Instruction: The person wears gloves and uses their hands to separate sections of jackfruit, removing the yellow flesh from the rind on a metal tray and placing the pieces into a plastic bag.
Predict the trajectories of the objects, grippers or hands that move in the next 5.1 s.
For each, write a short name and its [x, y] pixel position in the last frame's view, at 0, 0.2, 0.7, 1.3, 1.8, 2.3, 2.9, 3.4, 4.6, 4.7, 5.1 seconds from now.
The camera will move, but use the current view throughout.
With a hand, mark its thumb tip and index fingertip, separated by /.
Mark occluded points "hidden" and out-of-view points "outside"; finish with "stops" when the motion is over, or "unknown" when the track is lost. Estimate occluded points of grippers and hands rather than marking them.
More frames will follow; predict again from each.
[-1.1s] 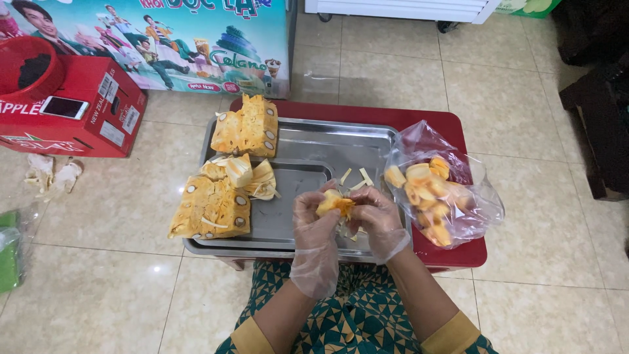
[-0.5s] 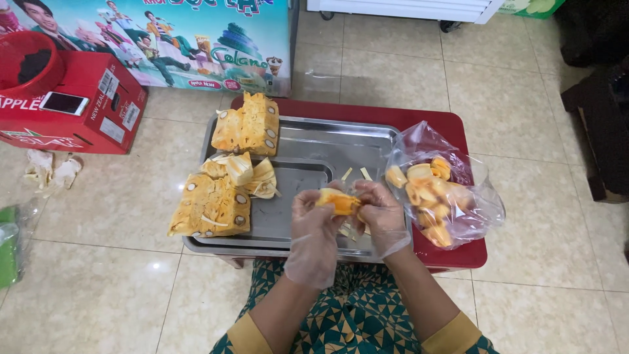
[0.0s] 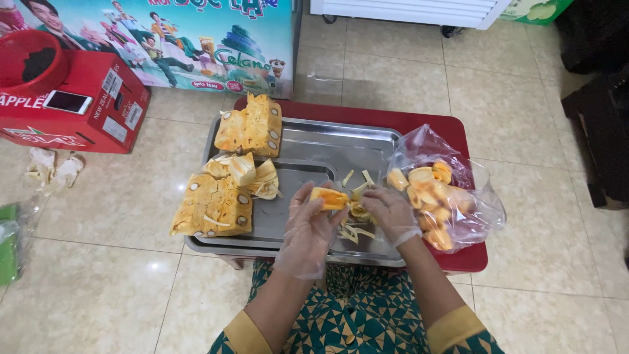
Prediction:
yellow jackfruit pod: [329, 199] [329, 197] [337, 199] [336, 196] [331, 198] [337, 205] [335, 208] [342, 213] stops
left hand: [324, 199]/[309, 188] [329, 199]/[310, 183] [332, 197]/[320, 182] [332, 196]/[319, 179] [318, 189]/[328, 180] [324, 195]/[329, 185] [342, 217]/[324, 177] [354, 229]/[335, 180] [350, 222]/[330, 180] [351, 221]/[331, 181] [355, 223]/[334, 179]
right hand: [369, 204]/[364, 194] [343, 202]/[352, 189] [363, 198]/[367, 191] [354, 210]/[352, 207] [367, 214]/[371, 208] [358, 212]/[358, 200] [349, 215]/[351, 210] [352, 210]/[355, 202] [364, 225]/[362, 214] [364, 223]/[360, 217] [366, 223]/[363, 219]

